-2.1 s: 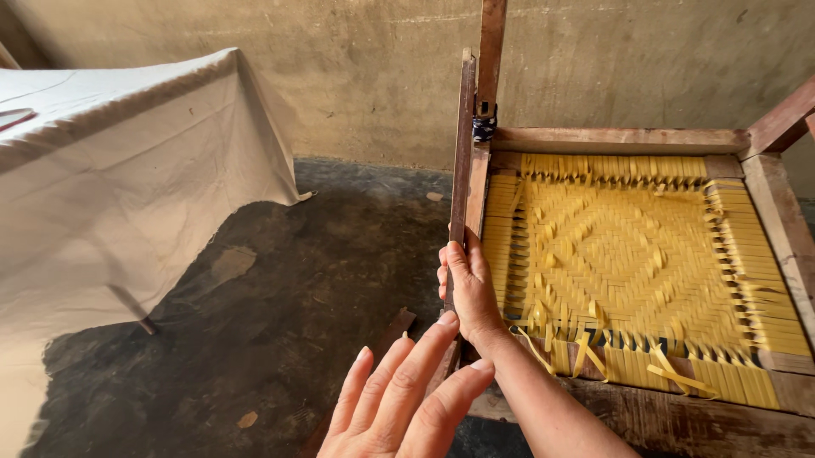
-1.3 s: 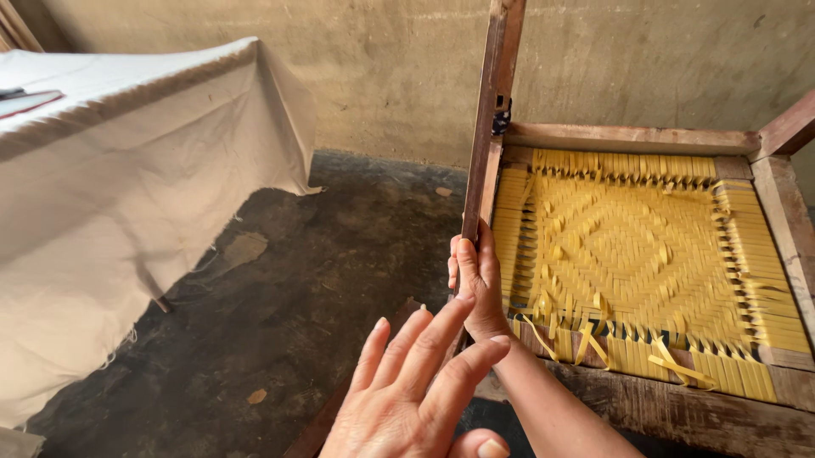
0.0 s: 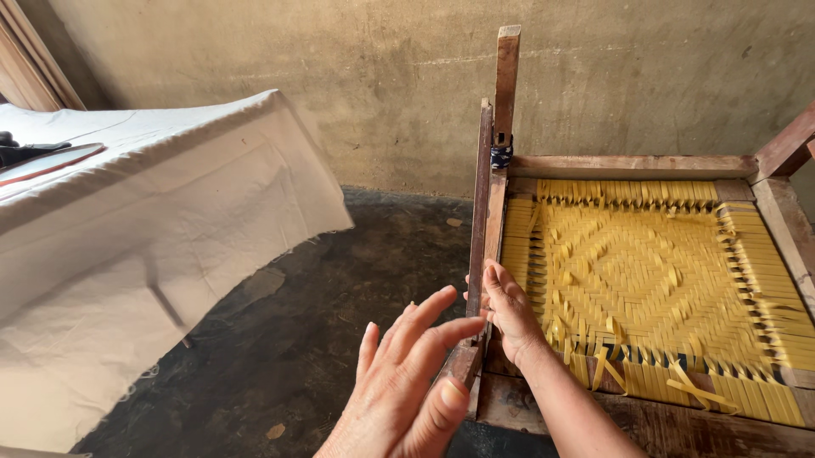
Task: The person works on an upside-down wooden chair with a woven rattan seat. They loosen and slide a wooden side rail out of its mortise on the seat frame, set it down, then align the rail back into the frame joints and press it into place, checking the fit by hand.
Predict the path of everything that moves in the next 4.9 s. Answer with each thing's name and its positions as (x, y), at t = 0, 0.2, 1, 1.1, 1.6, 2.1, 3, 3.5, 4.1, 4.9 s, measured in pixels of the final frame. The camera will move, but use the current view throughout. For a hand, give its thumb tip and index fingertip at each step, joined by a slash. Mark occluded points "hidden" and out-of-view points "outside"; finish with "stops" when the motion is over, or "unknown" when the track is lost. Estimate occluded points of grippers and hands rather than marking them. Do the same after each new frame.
loose brown wooden rail: (480, 223) (479, 223) (479, 219) (482, 222) (504, 203) (536, 215) (524, 218) (519, 212) (502, 232) (498, 238)
left hand: (454, 373)/(472, 324) (479, 404)/(486, 336) (482, 376)/(474, 324) (483, 376)/(476, 324) (487, 380)/(476, 323) (486, 381)/(475, 331) (485, 372)/(471, 325) (485, 376)/(473, 327) (481, 386)/(472, 329) (486, 389)/(476, 331)
right hand: (491, 267)/(479, 259) (471, 274)/(465, 272) (469, 275)/(465, 262) (470, 275)/(466, 263) (484, 265)/(480, 256) (536, 243)/(520, 256) (510, 256)/(500, 244) (517, 246)/(496, 229) (506, 248)/(490, 237) (480, 254)/(484, 239)

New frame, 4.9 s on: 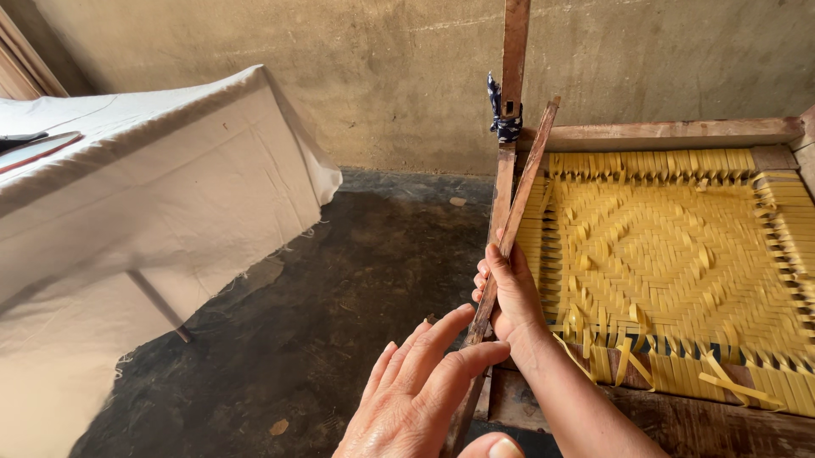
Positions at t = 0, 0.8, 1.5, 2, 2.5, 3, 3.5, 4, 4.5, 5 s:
loose brown wooden rail: (512, 226) (502, 210) (503, 225) (500, 223) (504, 224) (483, 221) (495, 216) (501, 218) (501, 225) (495, 221)
left hand: (513, 431)/(494, 346) (521, 446)/(500, 361) (505, 416)/(492, 347) (486, 405)/(479, 345) (496, 411)/(481, 339) (510, 409)/(502, 339) (534, 385)/(521, 322) (522, 367)/(521, 321) (513, 453)/(517, 379) (502, 431)/(520, 390)
right hand: (492, 245)/(496, 227) (472, 263)/(471, 266) (477, 266)/(470, 270) (525, 251)/(500, 245) (478, 259)/(480, 261) (467, 262)/(477, 272) (475, 269)/(483, 264) (481, 271)/(474, 273) (499, 243)/(492, 244) (474, 245)/(483, 245)

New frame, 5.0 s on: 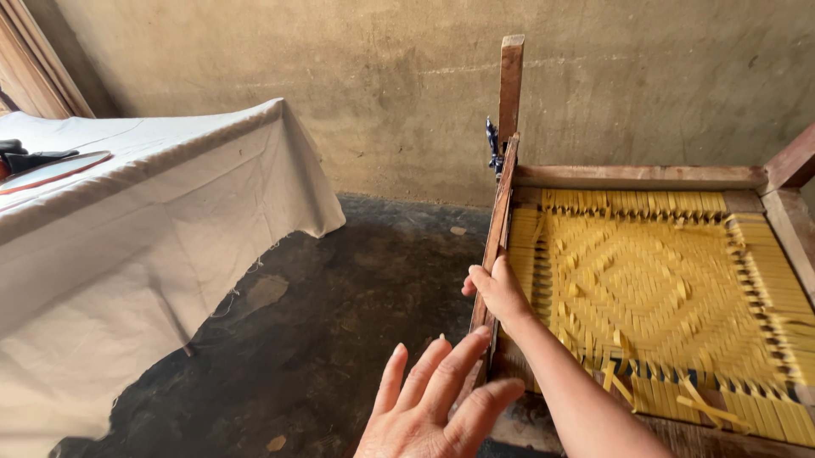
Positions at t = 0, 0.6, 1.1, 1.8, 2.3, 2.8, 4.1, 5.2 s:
loose brown wooden rail: (493, 244) (494, 243) (491, 248) (489, 248) (492, 250) (481, 240) (503, 236) (498, 219)
left hand: (495, 416)/(511, 383) (518, 389)/(518, 371) (517, 423)/(524, 397) (490, 433)/(503, 380) (504, 401)/(501, 336) (491, 425)/(459, 316) (520, 420)/(494, 311) (479, 286)/(512, 239)
right hand: (473, 265)/(481, 266) (472, 267)/(481, 257) (470, 270)/(479, 263) (468, 272)/(479, 260) (468, 270)/(479, 269) (462, 270)/(471, 261) (496, 218)/(492, 234) (494, 210)/(483, 225)

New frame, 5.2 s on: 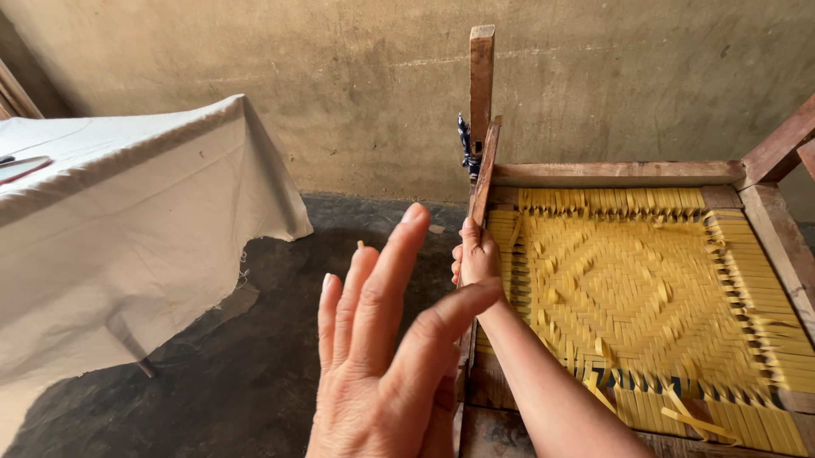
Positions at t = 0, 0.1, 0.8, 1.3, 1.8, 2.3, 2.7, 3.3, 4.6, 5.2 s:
loose brown wooden rail: (475, 226) (477, 217) (477, 221) (476, 248) (473, 250) (472, 255) (468, 253) (463, 255) (443, 264) (460, 262)
left hand: (442, 337)/(482, 280) (444, 336)/(484, 283) (455, 347)/(478, 301) (494, 396)/(496, 367) (502, 415)/(487, 366) (472, 443)/(474, 400) (471, 431)/(476, 388) (513, 451)/(520, 414) outside/(494, 457) (407, 300)/(409, 293)
right hand: (470, 217)/(459, 233) (471, 216)/(460, 231) (462, 220)/(454, 240) (468, 237)/(453, 255) (467, 241)/(454, 257) (465, 238)/(452, 253) (458, 236)/(447, 253) (453, 235)/(444, 249) (442, 266)/(446, 283) (468, 353)/(472, 313)

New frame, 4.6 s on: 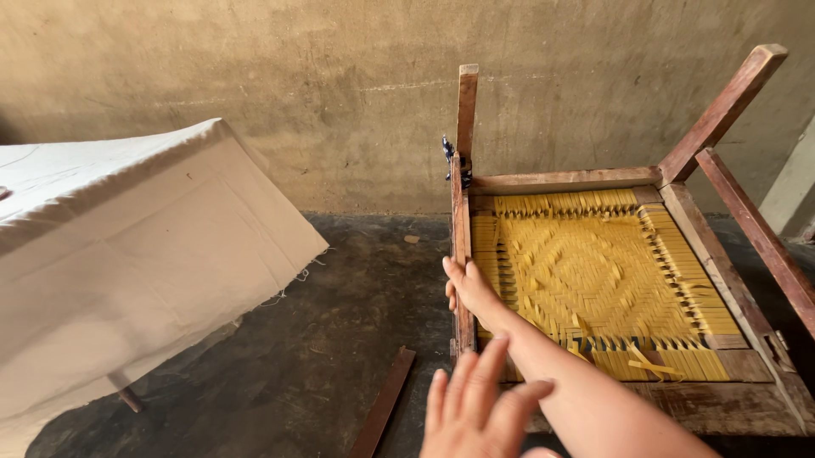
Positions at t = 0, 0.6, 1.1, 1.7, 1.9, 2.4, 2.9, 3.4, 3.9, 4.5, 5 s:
loose brown wooden rail: (458, 254) (472, 252) (462, 254) (459, 260) (462, 255) (472, 236) (463, 241) (458, 247) (468, 253) (468, 253) (473, 238)
left hand: (555, 431)/(534, 379) (437, 284)/(430, 281) (458, 244)/(459, 250) (457, 253)/(460, 260) (458, 248)/(465, 258) (478, 249)/(475, 252) (471, 250)/(467, 250) (467, 251)/(463, 255) (474, 256)/(469, 259) (466, 267)/(463, 269) (465, 269)/(456, 268)
right hand: (447, 260)/(449, 275) (475, 330)/(470, 300) (480, 351)/(465, 313) (483, 350)/(488, 304) (483, 344)/(495, 301) (484, 346)/(495, 305) (489, 360)/(490, 306) (492, 405)/(468, 340) (493, 406)/(467, 341) (493, 405)/(465, 340) (500, 392)/(476, 326)

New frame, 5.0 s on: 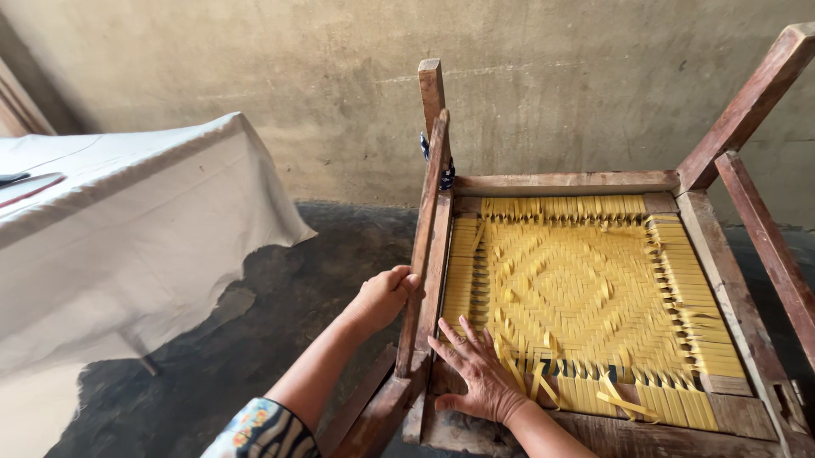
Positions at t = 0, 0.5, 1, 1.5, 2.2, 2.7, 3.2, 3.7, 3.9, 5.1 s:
loose brown wooden rail: (423, 244) (410, 250) (419, 259) (419, 270) (425, 266) (415, 261) (420, 262) (422, 261) (420, 261) (408, 249)
left hand: (416, 276)/(413, 273) (407, 284)/(402, 290) (414, 287)/(409, 288) (413, 292)/(407, 301) (400, 258)/(395, 249) (427, 209)/(415, 197) (432, 212)/(419, 192) (432, 213)/(419, 192) (430, 212)/(418, 191) (455, 216)/(414, 171)
right hand: (436, 410)/(431, 336) (457, 343)/(460, 302) (451, 287)/(464, 253) (408, 238)/(448, 208) (417, 244)/(442, 226) (394, 241)/(427, 213) (438, 196)/(454, 154) (414, 92)/(415, 61) stops

